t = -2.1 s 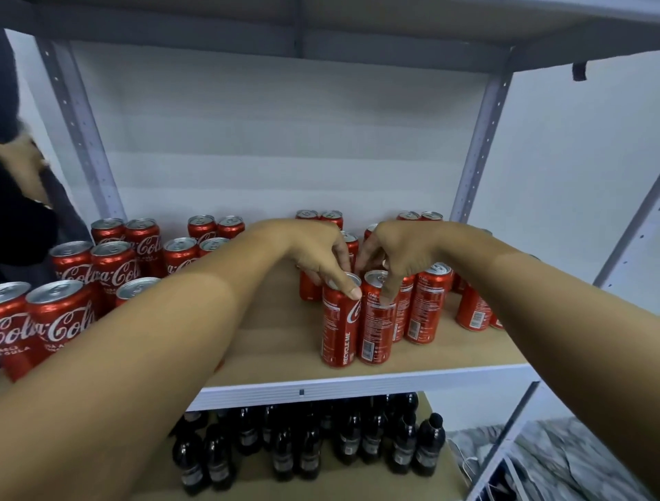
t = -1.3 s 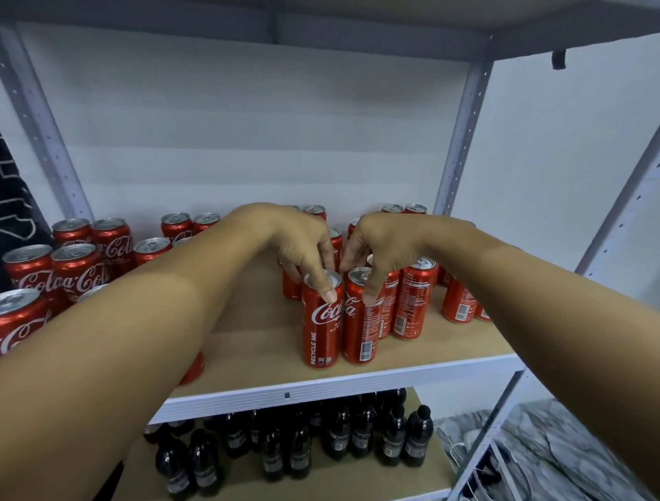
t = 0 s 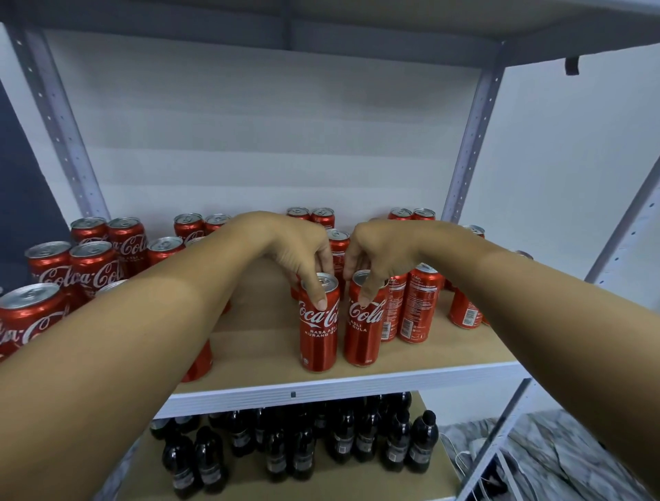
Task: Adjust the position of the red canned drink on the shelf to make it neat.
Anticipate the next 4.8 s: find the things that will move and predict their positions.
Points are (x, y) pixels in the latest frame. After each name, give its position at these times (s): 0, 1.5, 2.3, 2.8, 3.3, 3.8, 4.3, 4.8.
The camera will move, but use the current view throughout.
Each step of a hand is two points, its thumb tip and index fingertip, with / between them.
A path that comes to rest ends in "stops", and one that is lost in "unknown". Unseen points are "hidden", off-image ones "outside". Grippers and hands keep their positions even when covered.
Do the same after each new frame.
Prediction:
red Coca-Cola can: (319, 326) (297, 327) (272, 329) stops
red Coca-Cola can: (364, 321) (336, 324) (313, 325) stops
red Coca-Cola can: (338, 248) (338, 248) (338, 248) (338, 248) (338, 248) (294, 250) (291, 248) (289, 249)
red Coca-Cola can: (363, 232) (363, 232) (363, 232) (363, 232) (363, 232) (324, 250) (322, 249) (317, 248)
left hand: (324, 307)/(331, 288) (301, 316)/(309, 297) (270, 318)/(284, 296) (274, 312)/(292, 286) (302, 239)/(310, 211) (304, 252)/(313, 232) (304, 252)/(305, 234) (302, 254)/(307, 233)
right hand: (359, 303)/(343, 278) (338, 306)/(323, 278) (309, 309)/(298, 281) (302, 301)/(295, 281) (338, 242)/(337, 219) (328, 246)/(325, 228) (335, 248)/(319, 231) (318, 249)/(319, 233)

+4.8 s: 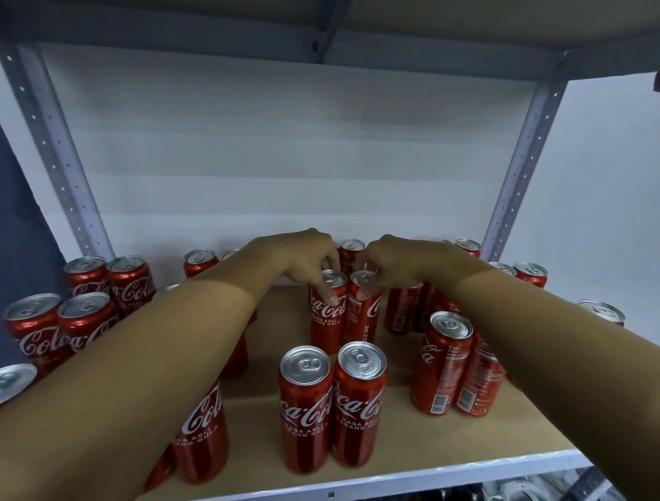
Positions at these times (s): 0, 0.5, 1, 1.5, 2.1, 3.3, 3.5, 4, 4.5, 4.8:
red Coca-Cola can: (328, 310) (326, 310) (322, 310) (322, 311) (310, 313) (301, 316) (305, 317) stops
red Coca-Cola can: (362, 308) (360, 308) (357, 308) (356, 309) (346, 310) (338, 314) (343, 315) (344, 315) (345, 321) (345, 321)
left hand: (336, 304)/(339, 275) (327, 305)/(339, 272) (330, 306)/(331, 281) (330, 301)/(333, 282) (317, 306)/(325, 283) (307, 311)/(318, 286) (313, 312)/(325, 285) (317, 300)/(324, 275) (324, 245)/(322, 230) (335, 254)/(325, 231)
right hand: (356, 299)/(353, 276) (366, 300)/(347, 274) (365, 302)/(345, 274) (364, 306)/(346, 276) (346, 303)/(337, 277) (340, 306)/(331, 283) (344, 309)/(335, 284) (341, 307)/(331, 276) (351, 257)/(359, 241) (349, 254)/(354, 230)

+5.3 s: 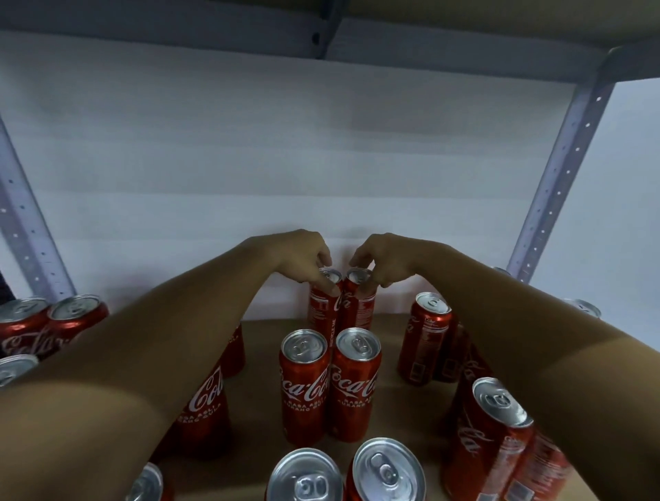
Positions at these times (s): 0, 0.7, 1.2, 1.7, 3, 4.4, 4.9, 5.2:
red Coca-Cola can: (324, 304) (323, 304) (324, 304) (323, 304) (301, 308) (302, 300) stops
red Coca-Cola can: (357, 302) (357, 303) (358, 302) (359, 303) (338, 306) hidden (346, 299) (346, 299)
red Coca-Cola can: (538, 470) (538, 470) (538, 470) (538, 470) (538, 470) (538, 470) (544, 457) (545, 461)
left hand: (337, 295)/(328, 271) (326, 295)/(332, 272) (324, 294)/(337, 268) (332, 300)/(333, 271) (305, 303)/(316, 278) (462, 359)/(450, 335) (541, 452)/(499, 390) (549, 461)/(498, 393)
right hand: (360, 293)/(355, 270) (361, 295)/(357, 280) (364, 294)/(348, 270) (359, 296)/(347, 265) (341, 306)/(329, 284) (468, 348)/(450, 331) (550, 432)/(542, 389) (562, 452)/(525, 374)

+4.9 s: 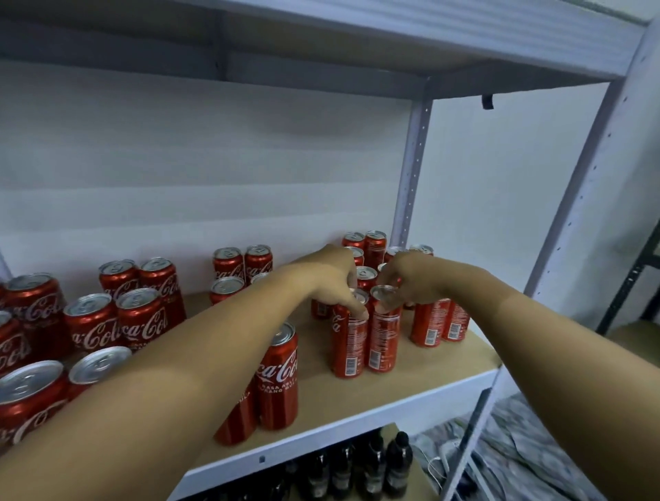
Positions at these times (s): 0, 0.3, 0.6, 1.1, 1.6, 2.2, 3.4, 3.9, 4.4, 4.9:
red Coca-Cola can: (350, 336) (348, 337) (346, 339) (348, 343) (347, 345) (344, 348) (350, 358) (361, 358) (369, 368) (369, 368)
red Coca-Cola can: (384, 331) (383, 331) (382, 333) (383, 336) (381, 338) (379, 340) (383, 350) (393, 349) stops
red Coca-Cola can: (456, 322) (456, 322) (456, 322) (456, 322) (456, 322) (456, 322) (456, 322) (456, 322) (456, 322) (460, 306)
left hand: (368, 316)/(353, 293) (367, 316)/(353, 295) (356, 320)/(354, 303) (367, 322)/(353, 297) (369, 321)/(349, 305) (361, 328)/(357, 309) (372, 335)/(362, 322) (384, 335)/(372, 319) (415, 291)/(397, 283) (459, 284)/(432, 277)
right hand: (377, 308)/(381, 291) (379, 314)/(372, 284) (388, 322)/(373, 293) (385, 322)/(370, 288) (376, 327)/(373, 296) (382, 326)/(363, 300) (396, 339)/(370, 312) (409, 338)/(382, 313) (444, 310)/(420, 285) (464, 281)/(454, 258)

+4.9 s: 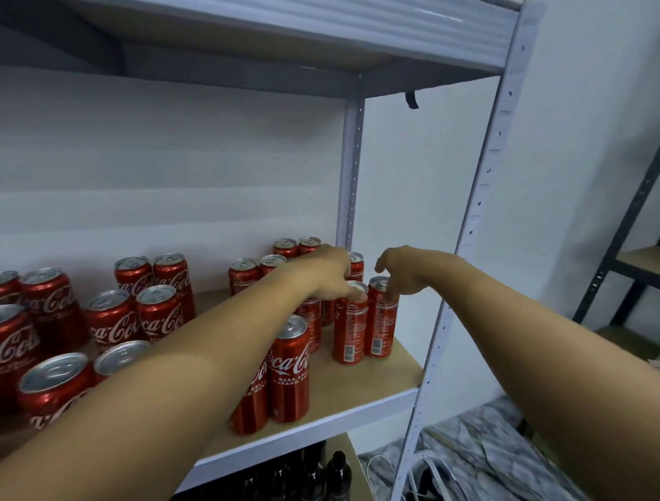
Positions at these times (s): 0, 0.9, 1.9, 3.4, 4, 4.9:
red Coca-Cola can: (350, 325) (349, 329) (345, 333) (347, 361) (345, 354) (347, 354)
red Coca-Cola can: (381, 319) (379, 321) (377, 326) (381, 353) stops
left hand: (367, 296)/(345, 289) (363, 313)/(358, 284) (361, 313)/(353, 287) (364, 337)/(356, 313) (363, 329)/(356, 302) (356, 316)/(342, 289)
right hand: (381, 292)/(377, 267) (381, 308)/(368, 279) (373, 311)/(367, 288) (388, 335)/(365, 312) (387, 329)/(365, 307) (363, 324)/(346, 296)

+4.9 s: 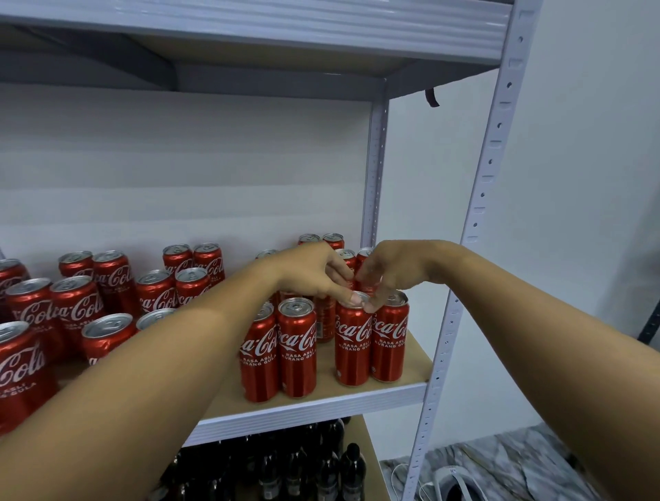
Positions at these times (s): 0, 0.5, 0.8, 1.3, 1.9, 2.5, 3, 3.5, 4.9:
red Coca-Cola can: hidden (280, 279) (280, 279) (280, 279) (286, 288) (281, 288) (279, 289) (278, 289) (253, 289)
red Coca-Cola can: (324, 318) (324, 318) (324, 318) (324, 318) (322, 297) (316, 291) (314, 291) (314, 290) (291, 291)
left hand: (359, 301)/(352, 278) (252, 343)/(261, 325) (243, 344)/(252, 327) (269, 281)/(271, 281) (292, 282)/(293, 273) (286, 286)/(294, 273) (288, 286)/(294, 272) (287, 286)/(291, 269) (258, 288)/(265, 263)
right hand: (367, 310)/(356, 285) (296, 341)/(288, 313) (288, 338)/(278, 309) (292, 280)/(293, 264) (316, 284)/(313, 270) (306, 283)/(300, 271) (304, 288)/(299, 274) (307, 291)/(306, 276) (289, 289)/(277, 267)

